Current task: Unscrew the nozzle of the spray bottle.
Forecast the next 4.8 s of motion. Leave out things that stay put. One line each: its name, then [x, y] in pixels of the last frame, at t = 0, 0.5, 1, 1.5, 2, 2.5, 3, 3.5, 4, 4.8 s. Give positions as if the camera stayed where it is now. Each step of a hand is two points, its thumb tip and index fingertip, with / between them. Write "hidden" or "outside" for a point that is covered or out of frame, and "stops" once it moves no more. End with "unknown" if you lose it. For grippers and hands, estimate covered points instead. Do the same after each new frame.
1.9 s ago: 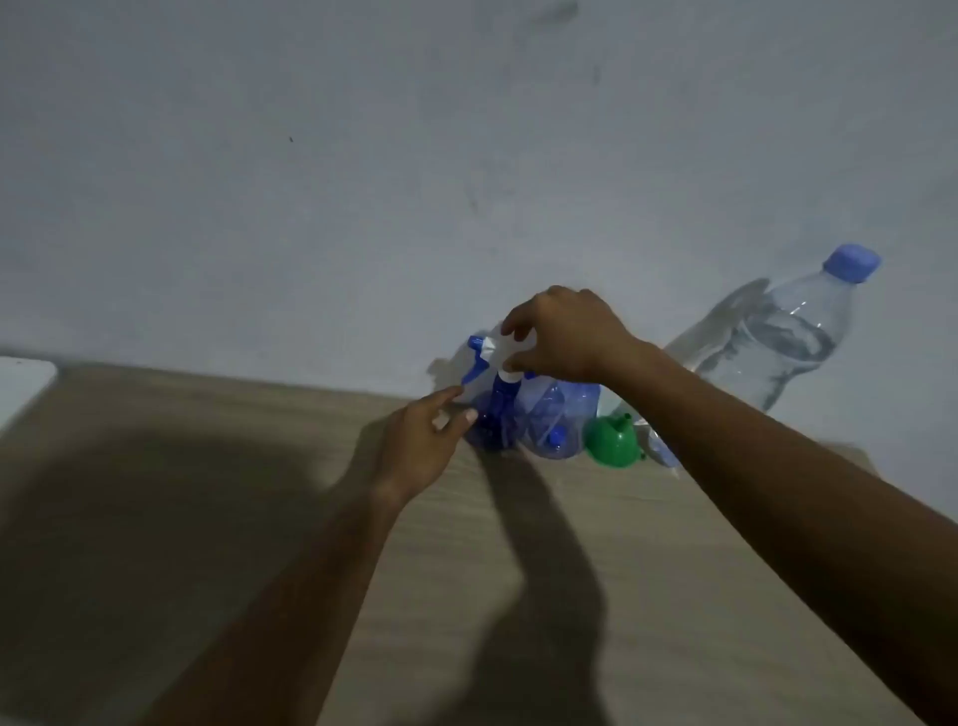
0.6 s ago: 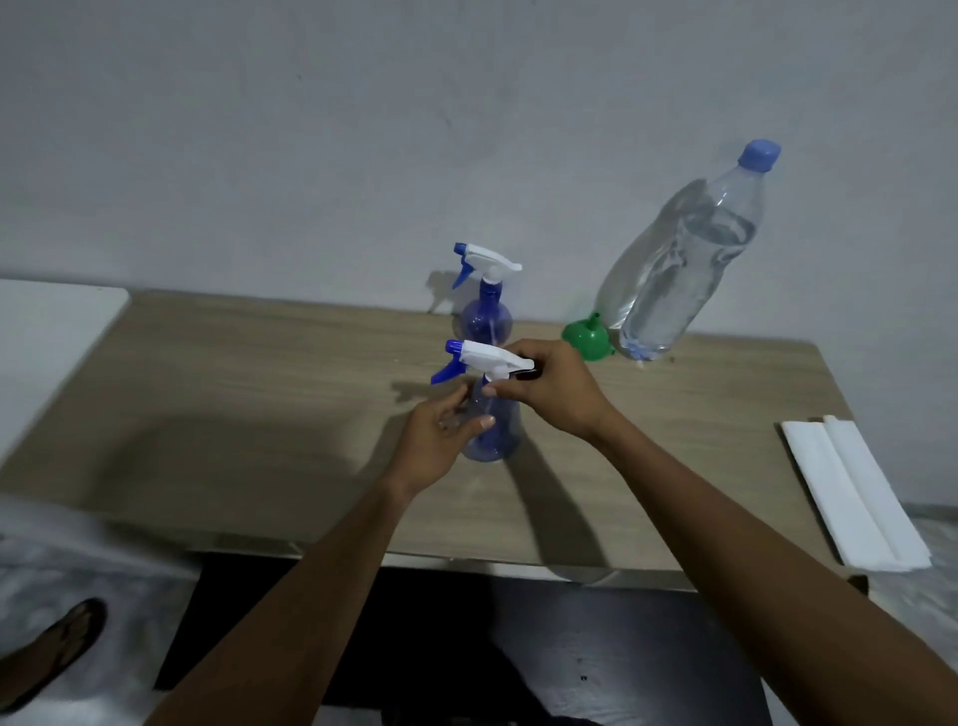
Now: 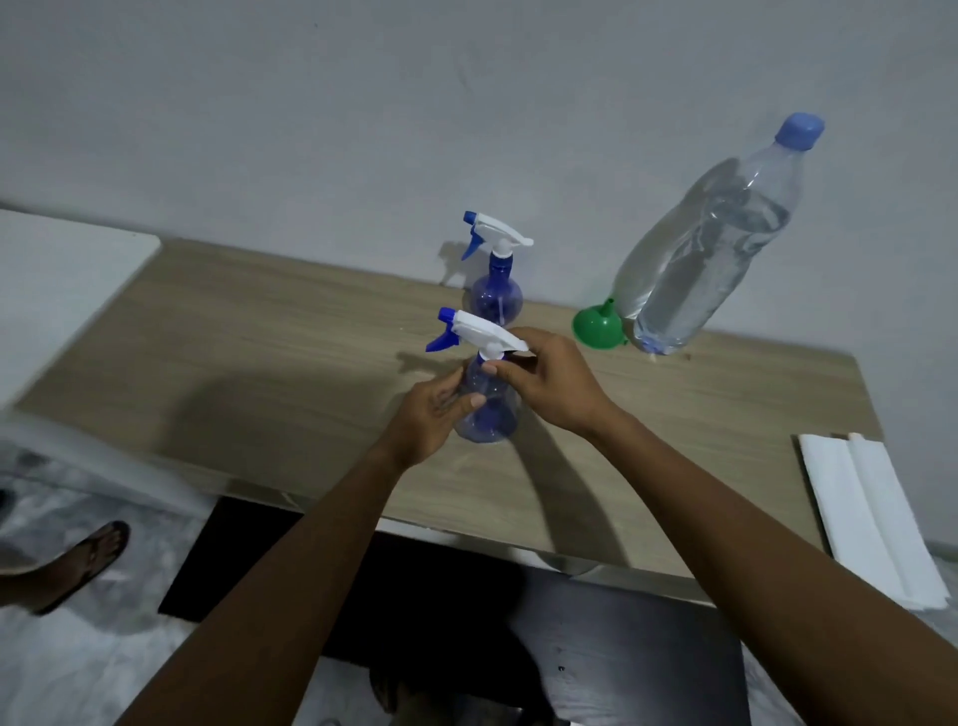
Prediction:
translucent blue spray bottle: [488, 407] [485, 413] [478, 410] [478, 415] [480, 415] [479, 415] [481, 417] [479, 420] [478, 418] [508, 412]
white and blue spray nozzle: [481, 334] [485, 330] [478, 339] [478, 344] [481, 336] [485, 335] [482, 340] [482, 336] [483, 333] [519, 246]
left hand: [475, 399]/[482, 364] [480, 400]/[488, 381] [479, 378]/[492, 360] [481, 380]/[491, 364] [480, 381]/[489, 364] [481, 381]/[488, 358] [482, 381]/[488, 359] [480, 382]/[491, 360] [481, 382]/[490, 359] [490, 414]/[471, 353]
right hand: [483, 365]/[484, 348] [470, 362]/[501, 349] [482, 365]/[482, 345] [472, 370]/[497, 356] [470, 372]/[491, 351] [492, 374]/[483, 354] [478, 372]/[493, 357] [472, 374]/[489, 359] [493, 373]/[483, 357] [530, 302]/[531, 274]

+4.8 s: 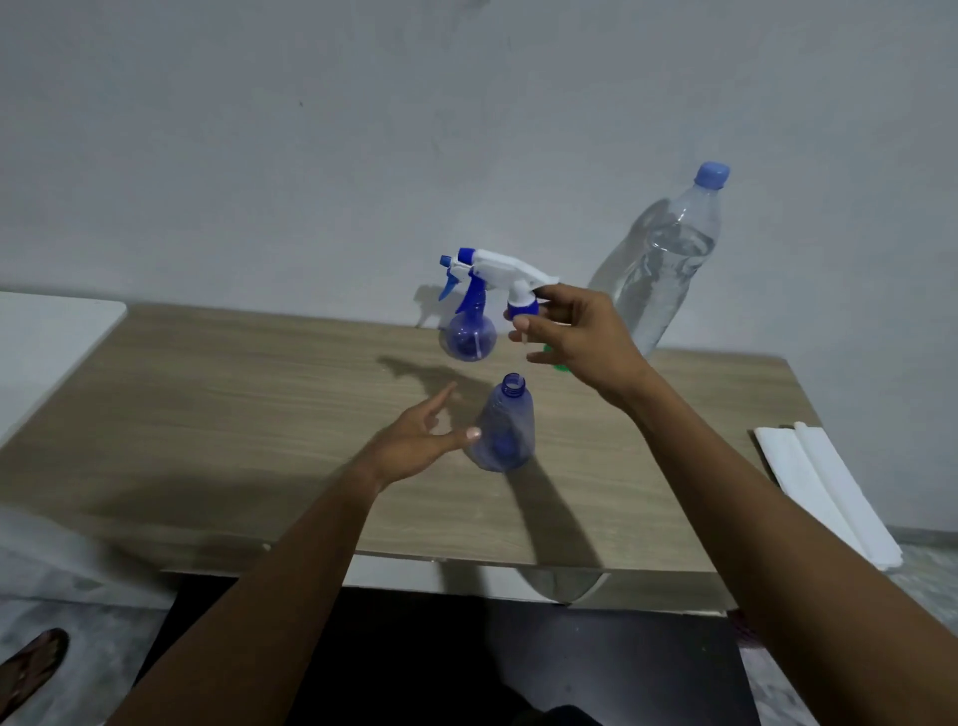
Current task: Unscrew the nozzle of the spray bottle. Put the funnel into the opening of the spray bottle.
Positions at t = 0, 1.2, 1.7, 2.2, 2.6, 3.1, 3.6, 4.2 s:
white and blue spray nozzle: [504, 275] [509, 398] [498, 389] stops
green funnel: [558, 361] [558, 361] [558, 361] [558, 361] [564, 362] [590, 348] [548, 346] [534, 362]
left hand: [490, 430]/[461, 380] [500, 433]/[504, 395] [499, 436]/[500, 396] [529, 434]/[533, 404] stops
right hand: [517, 323]/[515, 300] [526, 423]/[518, 407] [523, 406]/[533, 383] [569, 349]/[584, 321] [572, 352]/[572, 344] [579, 381]/[588, 366] [542, 391]/[538, 376] [529, 404]/[525, 386]

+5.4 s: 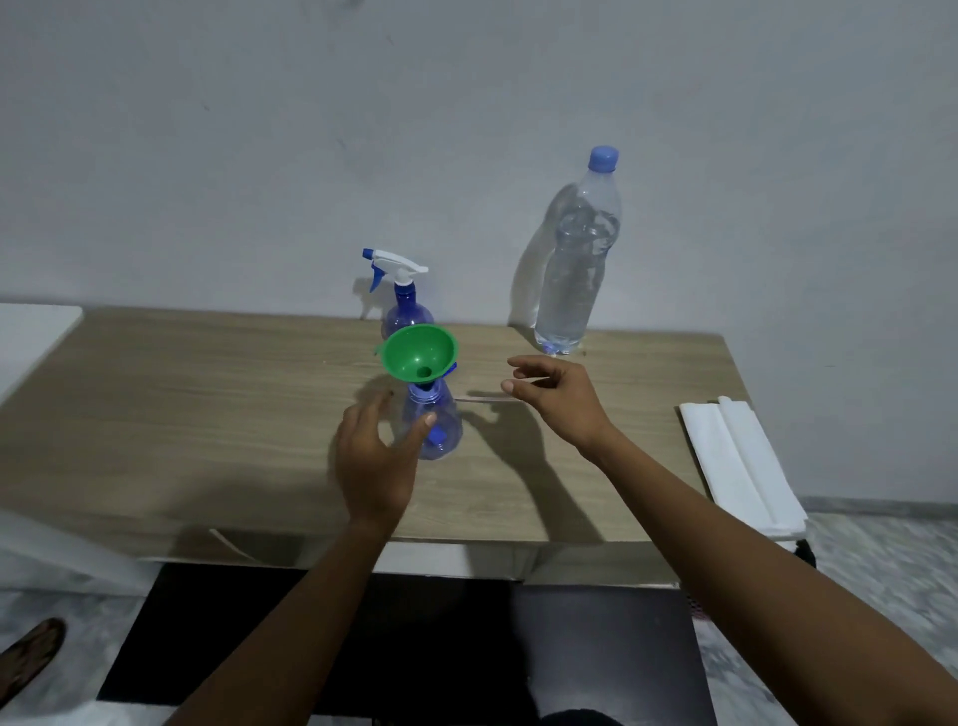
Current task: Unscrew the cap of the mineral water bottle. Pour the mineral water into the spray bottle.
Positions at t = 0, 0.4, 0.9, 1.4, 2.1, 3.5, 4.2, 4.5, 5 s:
clear mineral water bottle: [578, 263] [578, 263] [584, 272] [593, 364] [551, 376] [551, 377] [550, 375] [549, 369] [549, 365]
light blue bottle cap: [603, 159] [603, 159] [620, 179] [622, 246] [584, 259] [585, 258] [606, 240] [614, 377] [596, 469]
left hand: [430, 417]/[392, 398] [570, 344]/[550, 328] [604, 282]/[572, 246] [629, 333]/[609, 277] [588, 336]/[569, 283] stops
right hand: [504, 385]/[508, 363] [594, 264]/[600, 247] [604, 193]/[620, 184] [605, 268]/[621, 259] [563, 273]/[584, 267] [574, 269]/[570, 266] [597, 242]/[585, 242] [606, 384]/[609, 368] [583, 479]/[594, 447]

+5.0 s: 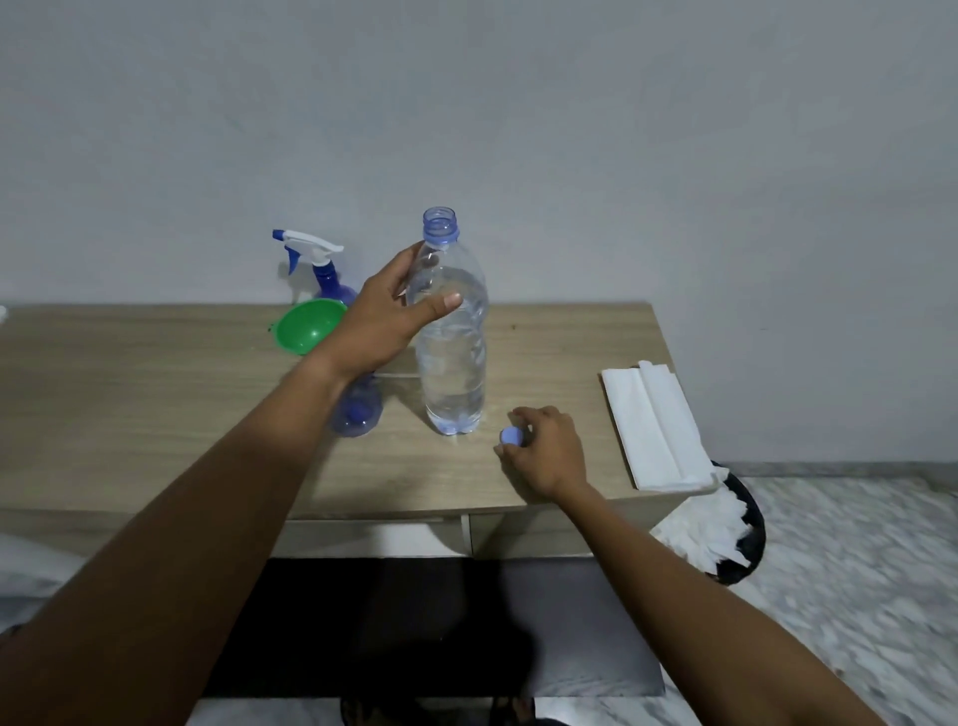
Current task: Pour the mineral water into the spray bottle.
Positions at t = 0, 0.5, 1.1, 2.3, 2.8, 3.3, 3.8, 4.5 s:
translucent blue spray bottle: [355, 406] [355, 406] [317, 398] [326, 399] stops
clear mineral water bottle: [451, 334] [449, 332] [390, 351] [424, 400] [440, 407] [442, 410] [447, 408] [447, 404]
left hand: [457, 298]/[442, 247] [379, 300]/[331, 225] [337, 389]/[317, 345] [343, 385]/[341, 367] stops
right hand: [497, 445]/[512, 415] [413, 348]/[475, 277] [371, 354]/[436, 300] [395, 400]/[393, 337] [407, 410]/[405, 350] [407, 409]/[404, 350] [411, 410]/[409, 343] [407, 406]/[400, 341]

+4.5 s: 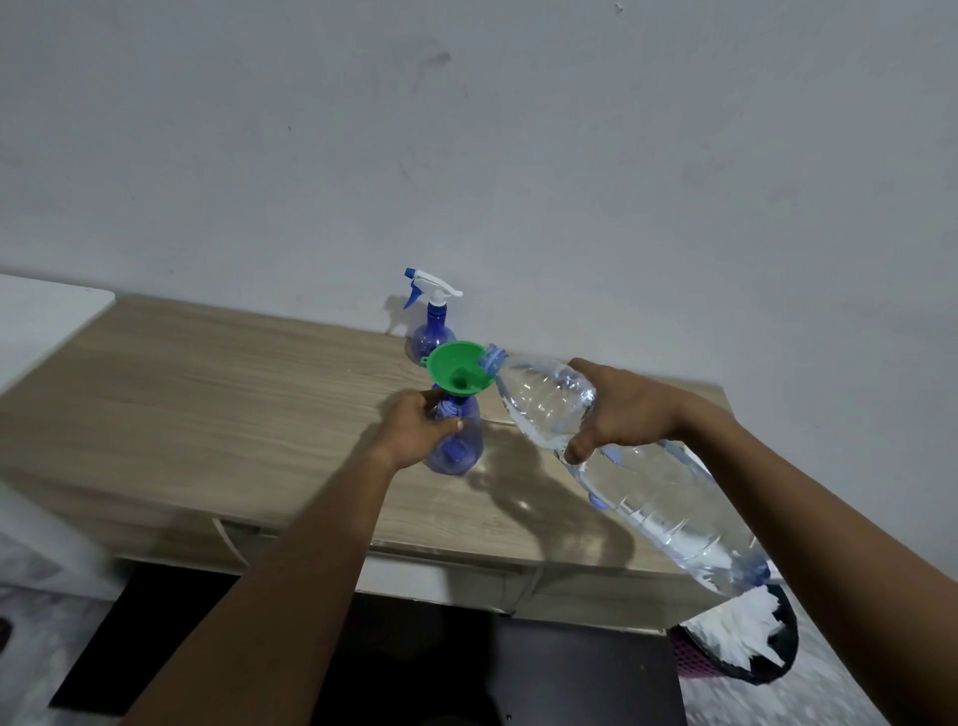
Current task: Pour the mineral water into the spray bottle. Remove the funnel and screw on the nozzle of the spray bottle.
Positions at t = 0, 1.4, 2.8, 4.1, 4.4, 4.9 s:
translucent blue spray bottle: [454, 436] [455, 437] [435, 462] [421, 442] stops
green funnel: [460, 368] [460, 368] [455, 390] [494, 450] [485, 452] [482, 457]
clear mineral water bottle: [626, 464] [598, 379] stops
left hand: [460, 424]/[459, 402] [460, 430]/[459, 406] [435, 454]/[446, 424] [422, 437]/[429, 393] stops
right hand: [569, 458]/[556, 395] [568, 393]/[636, 353] [431, 428]/[463, 379] [476, 471]/[504, 432] [468, 471]/[494, 442] [471, 477]/[501, 441]

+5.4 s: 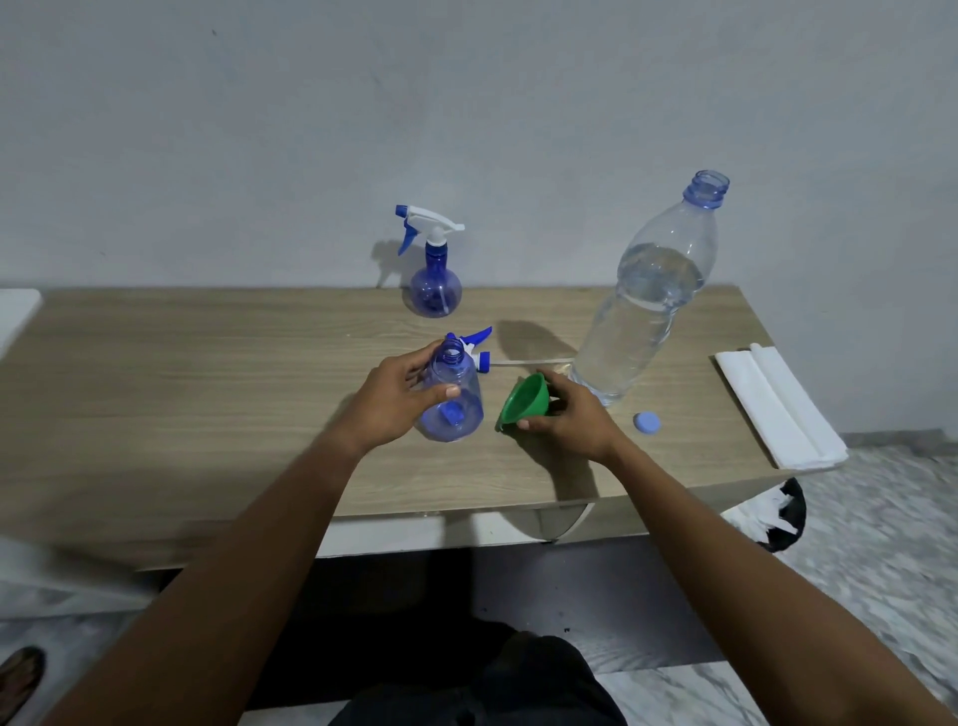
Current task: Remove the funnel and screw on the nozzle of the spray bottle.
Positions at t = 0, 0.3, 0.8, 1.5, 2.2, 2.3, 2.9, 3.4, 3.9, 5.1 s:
white and blue spray nozzle: [470, 347] [470, 347] [464, 344] [463, 218] [442, 199] [436, 240] [431, 312] [434, 310] stops
left hand: [454, 393]/[449, 343] [451, 390]/[447, 343] [444, 388]/[441, 338] [443, 386]/[436, 343] [442, 388]/[433, 343] [441, 388]/[433, 345] [443, 383]/[436, 339] [441, 383]/[435, 340] [441, 384]/[443, 346] [425, 387]/[436, 347]
right hand: [519, 428]/[535, 371] [512, 425]/[532, 349] [472, 371]/[475, 353] [468, 266]/[465, 244] [442, 258]/[439, 237] [439, 293]/[436, 273] [437, 347]/[430, 328] [427, 360]/[425, 330] [425, 357]/[445, 339] [428, 361]/[455, 344]

